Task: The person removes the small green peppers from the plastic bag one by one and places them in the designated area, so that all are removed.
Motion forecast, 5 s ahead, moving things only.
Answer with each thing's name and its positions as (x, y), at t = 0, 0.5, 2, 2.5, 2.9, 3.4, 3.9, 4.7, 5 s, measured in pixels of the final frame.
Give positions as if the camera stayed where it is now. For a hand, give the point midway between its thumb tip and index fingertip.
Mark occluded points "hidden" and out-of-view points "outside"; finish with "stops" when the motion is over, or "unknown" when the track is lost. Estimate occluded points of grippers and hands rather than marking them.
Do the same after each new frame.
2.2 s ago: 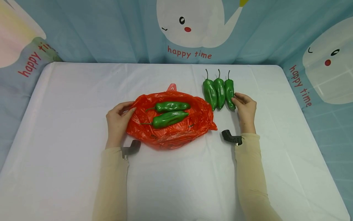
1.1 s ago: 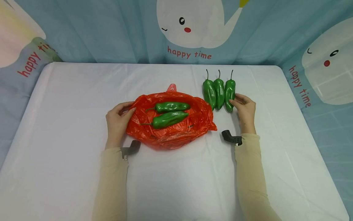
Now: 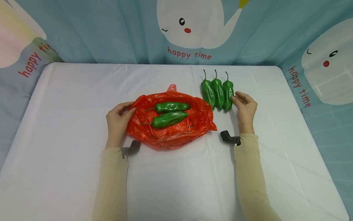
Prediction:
right hand: (232, 94) (226, 91) (171, 113) (169, 114) (169, 117) (169, 117) (169, 119) stops

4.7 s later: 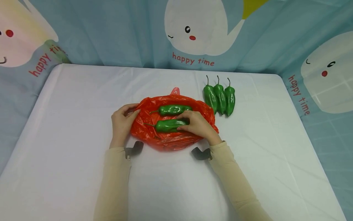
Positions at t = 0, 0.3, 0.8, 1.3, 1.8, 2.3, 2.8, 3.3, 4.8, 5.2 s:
small green pepper: (171, 126) (171, 125) (173, 119) (178, 111) (185, 106) (195, 98) (205, 96) (221, 92) (246, 97) (244, 102)
right hand: (173, 124) (173, 124) (176, 119) (182, 113) (189, 108) (199, 102) (208, 98) (223, 94) (245, 100) (244, 104)

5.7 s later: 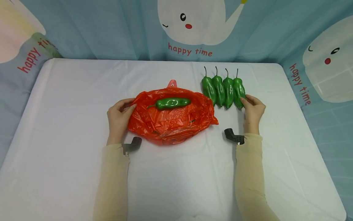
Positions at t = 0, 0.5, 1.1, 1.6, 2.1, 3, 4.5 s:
small green pepper: (239, 93) (236, 90) (235, 90) (233, 90) (232, 89) stops
right hand: (241, 96) (237, 95) (237, 95) (235, 95) (233, 95) (237, 94) (207, 90)

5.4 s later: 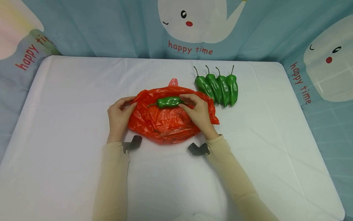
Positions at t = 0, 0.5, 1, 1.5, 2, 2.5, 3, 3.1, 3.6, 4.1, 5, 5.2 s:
small green pepper: (172, 102) (172, 102) (171, 106) (171, 106) (171, 108) (171, 110) (173, 110) (174, 109) (180, 104) (189, 97) (201, 91) (202, 91)
right hand: (176, 100) (174, 102) (172, 104) (173, 104) (174, 105) (172, 108) (173, 108) (174, 107) (181, 103) (193, 94) (205, 89) (207, 89)

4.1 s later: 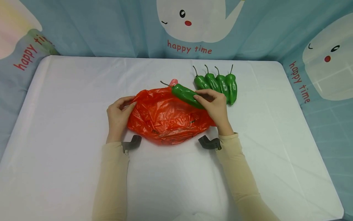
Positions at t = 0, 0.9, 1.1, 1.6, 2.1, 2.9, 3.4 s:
small green pepper: (189, 96) (200, 91) (201, 90) (209, 88) (219, 86) (232, 85) (241, 87)
right hand: (192, 94) (204, 89) (206, 88) (215, 85) (224, 84) (237, 84) (246, 86)

